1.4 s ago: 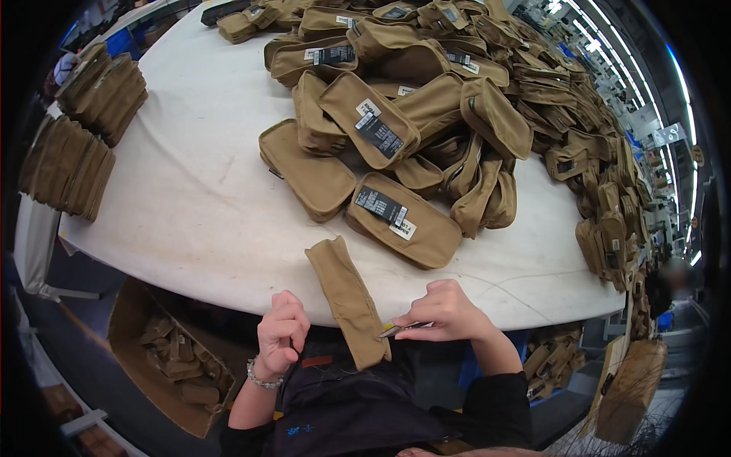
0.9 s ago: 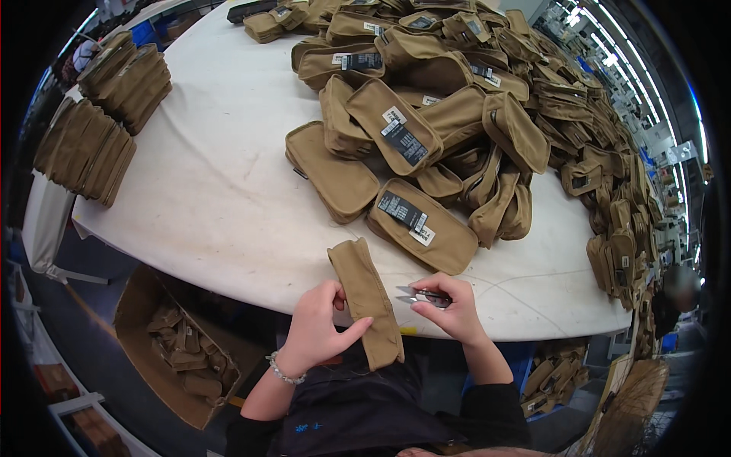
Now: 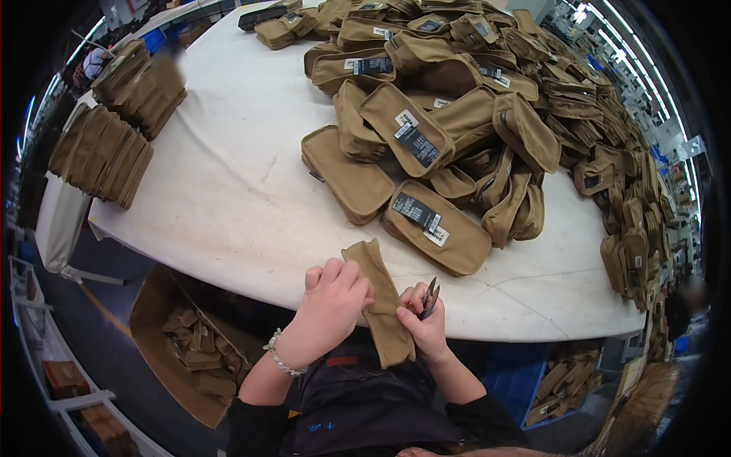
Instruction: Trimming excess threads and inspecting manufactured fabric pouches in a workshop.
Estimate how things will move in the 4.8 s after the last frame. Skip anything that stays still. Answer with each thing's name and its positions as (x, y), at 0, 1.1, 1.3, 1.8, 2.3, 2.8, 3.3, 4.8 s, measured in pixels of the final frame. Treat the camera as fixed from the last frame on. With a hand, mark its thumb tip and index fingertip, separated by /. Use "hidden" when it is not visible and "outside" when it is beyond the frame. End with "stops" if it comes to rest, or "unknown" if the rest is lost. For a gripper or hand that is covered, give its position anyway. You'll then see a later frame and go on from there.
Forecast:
tan fabric zipper pouch: (383, 303) (379, 302) (379, 302) (379, 302) (380, 302) (395, 294) (399, 290) (399, 290)
metal thread snips: (429, 299) (428, 299) (431, 301) (443, 303) (446, 352) (470, 298) (477, 297) (482, 291)
left hand: (364, 304)/(361, 299) (358, 391)/(343, 380) (359, 354)/(337, 343) (353, 320)/(347, 319) (345, 261)/(345, 243) (356, 242)/(348, 251) (350, 241)/(344, 240) (354, 314)/(373, 313)
right hand: (395, 311)/(418, 310) (395, 310)/(417, 310) (399, 310)/(420, 311) (410, 308)/(431, 312) (416, 353)/(440, 353) (450, 299)/(461, 309) (465, 297)/(466, 308) (474, 286)/(457, 284)

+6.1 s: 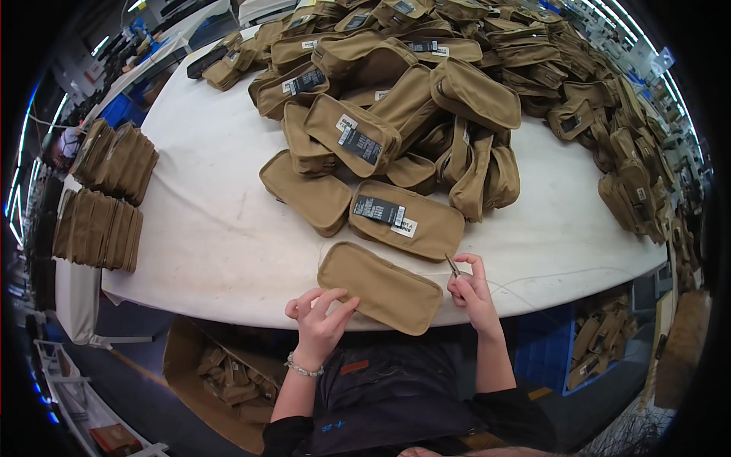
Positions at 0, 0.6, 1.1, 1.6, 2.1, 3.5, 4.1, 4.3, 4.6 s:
tan fabric zipper pouch: (380, 288) (378, 280) (373, 283) (375, 273) (374, 267) (375, 266) (376, 290) stops
metal thread snips: (456, 272) (456, 268) (456, 265) (454, 257) (461, 259) (392, 300) (400, 327) stops
left hand: (350, 310)/(355, 301) (338, 257)/(346, 252) (301, 281)/(299, 265) (320, 282)/(322, 260) (311, 244)/(317, 231) (349, 288)/(349, 316) (357, 323)/(351, 354) (360, 324)/(357, 352) (362, 326)/(367, 348)
right hand: (453, 280)/(455, 260) (451, 276)/(457, 258) (453, 272)/(461, 249) (454, 264)/(458, 238) (460, 268)/(470, 242) (386, 306)/(391, 292) (395, 335)/(399, 317) (396, 339)/(400, 319) (398, 340)/(404, 321)

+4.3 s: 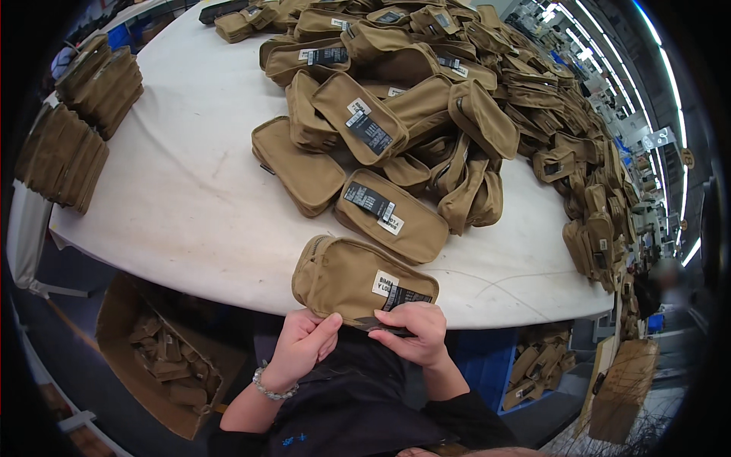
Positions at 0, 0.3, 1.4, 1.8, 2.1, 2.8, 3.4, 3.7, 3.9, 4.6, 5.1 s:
tan fabric zipper pouch: (363, 281) (366, 281) (373, 272) (368, 276) (338, 261) (347, 276) (345, 279) (323, 304) stops
metal thread snips: (375, 326) (380, 327) (462, 282) (477, 285) (435, 268) (420, 278) (432, 262) (384, 346) (374, 357) (341, 245) (342, 244)
left hand: (337, 314)/(329, 344) (339, 316)/(341, 340) (334, 294)/(323, 331) (330, 299)/(326, 330) (317, 295)/(327, 305) (313, 326)/(310, 332) (285, 272)/(279, 270) (300, 242)/(300, 241) (318, 246)/(320, 241) (312, 238)/(308, 238) (326, 236)/(323, 238)
right hand: (369, 334)/(378, 314) (371, 336)/(383, 317) (467, 289)/(458, 278) (491, 281)/(474, 269) (424, 272)/(427, 250) (403, 273)/(414, 258) (404, 271)/(426, 271) (361, 366)/(379, 356) (363, 367)/(365, 360) (354, 255)/(351, 239) (352, 251)/(347, 237)

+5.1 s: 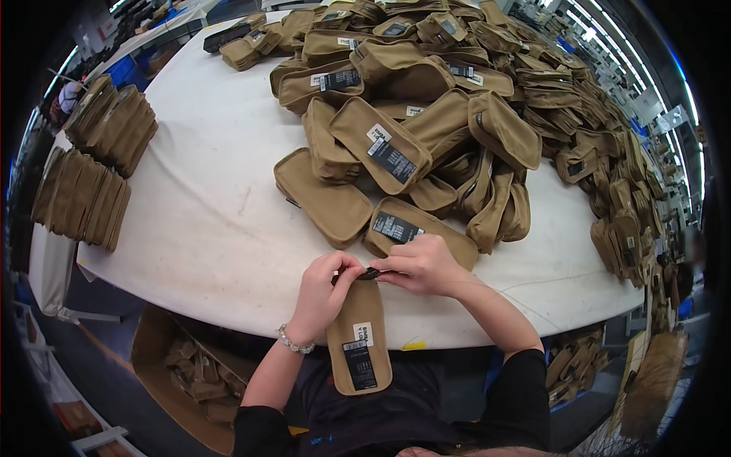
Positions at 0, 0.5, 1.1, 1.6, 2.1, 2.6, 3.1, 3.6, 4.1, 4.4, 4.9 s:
tan fabric zipper pouch: (359, 335) (357, 332) (357, 331) (354, 331) (354, 331) (357, 330) (342, 305) (345, 320) (342, 285) (354, 292) (365, 296)
metal thread snips: (372, 274) (370, 267) (372, 264) (435, 268) (424, 282) (403, 317) (405, 300) (389, 315) (378, 319) (390, 330) (436, 327)
left hand: (357, 269)/(353, 270) (358, 255)/(359, 260) (355, 247)/(356, 252) (312, 353)/(315, 349) (310, 313)/(302, 303) (342, 290)/(347, 279) (347, 336)/(348, 332) (371, 358)/(374, 334) (356, 351)/(356, 349) (370, 358)/(370, 354) (378, 358)/(378, 355)
right hand: (383, 280)/(377, 267) (382, 271)/(374, 261) (384, 269)/(376, 261) (428, 278)/(426, 258) (411, 294)/(414, 269) (378, 319)/(381, 311) (382, 304)/(376, 293) (368, 321)/(363, 310) (359, 328)/(354, 319) (377, 337)/(373, 331) (425, 332)/(427, 309)

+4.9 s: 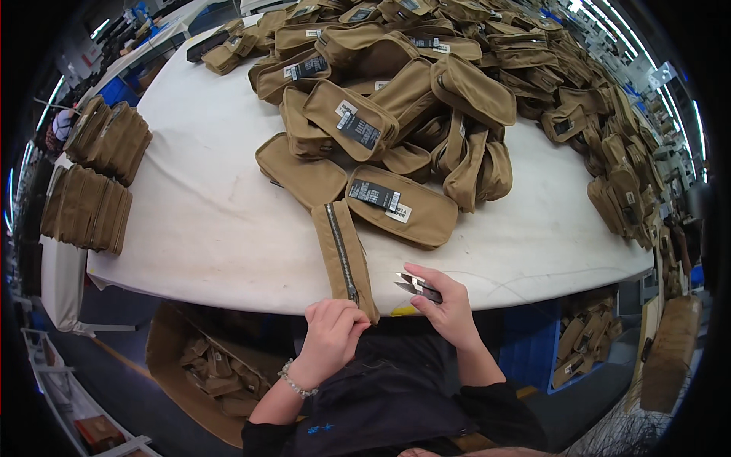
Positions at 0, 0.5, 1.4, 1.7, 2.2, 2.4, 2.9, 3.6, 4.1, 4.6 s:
metal thread snips: (419, 288) (388, 325) (380, 328) (378, 328) (378, 326) (379, 325) (390, 322) (387, 321) (391, 320) (399, 322)
left hand: (365, 325)/(363, 321) (368, 327)/(365, 327) (366, 330)/(362, 331) (366, 329)/(360, 331) (366, 328)/(360, 329) (366, 326)/(361, 327) (373, 352)/(365, 349) (370, 333)/(362, 323) (368, 324)/(367, 310) (368, 322)/(371, 312)
right hand: (409, 294)/(408, 271) (401, 333)/(400, 318) (393, 333)/(392, 317) (391, 332)/(391, 318) (389, 330)/(389, 315) (389, 327)/(389, 314) (397, 327)/(404, 311) (397, 325)/(398, 316) stops

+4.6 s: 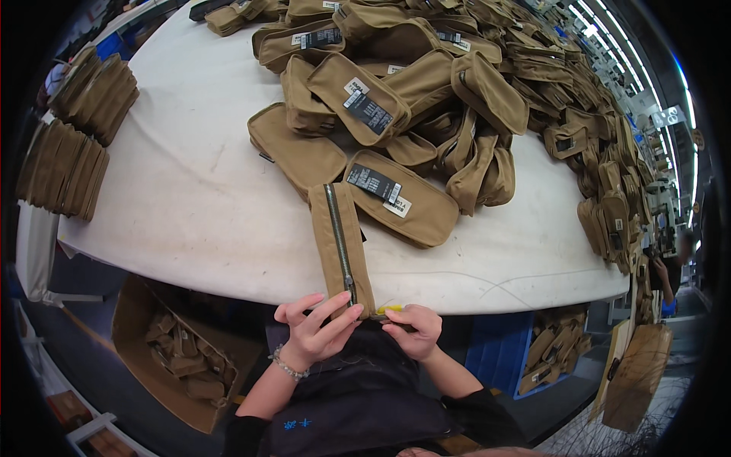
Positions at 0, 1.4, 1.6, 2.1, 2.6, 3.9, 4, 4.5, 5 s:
metal thread snips: (385, 320) (380, 320) (380, 319) (376, 320) (379, 320) (398, 319) (406, 317) (395, 316) (381, 315)
left hand: (353, 318)/(358, 308) (358, 319)/(361, 310) (358, 319)/(361, 310) (357, 319)/(358, 310) (358, 319)/(359, 310) (360, 319)/(361, 309) (361, 319)/(360, 311) (357, 332)/(356, 331) (355, 315)/(361, 300)
right hand: (380, 326)/(386, 312) (379, 327)/(388, 311) (378, 326)/(389, 311) (374, 324)/(386, 310) (377, 324)/(389, 314) (390, 322)/(402, 310) (396, 321)/(408, 308) (413, 312)/(406, 307) (411, 306)/(398, 304)

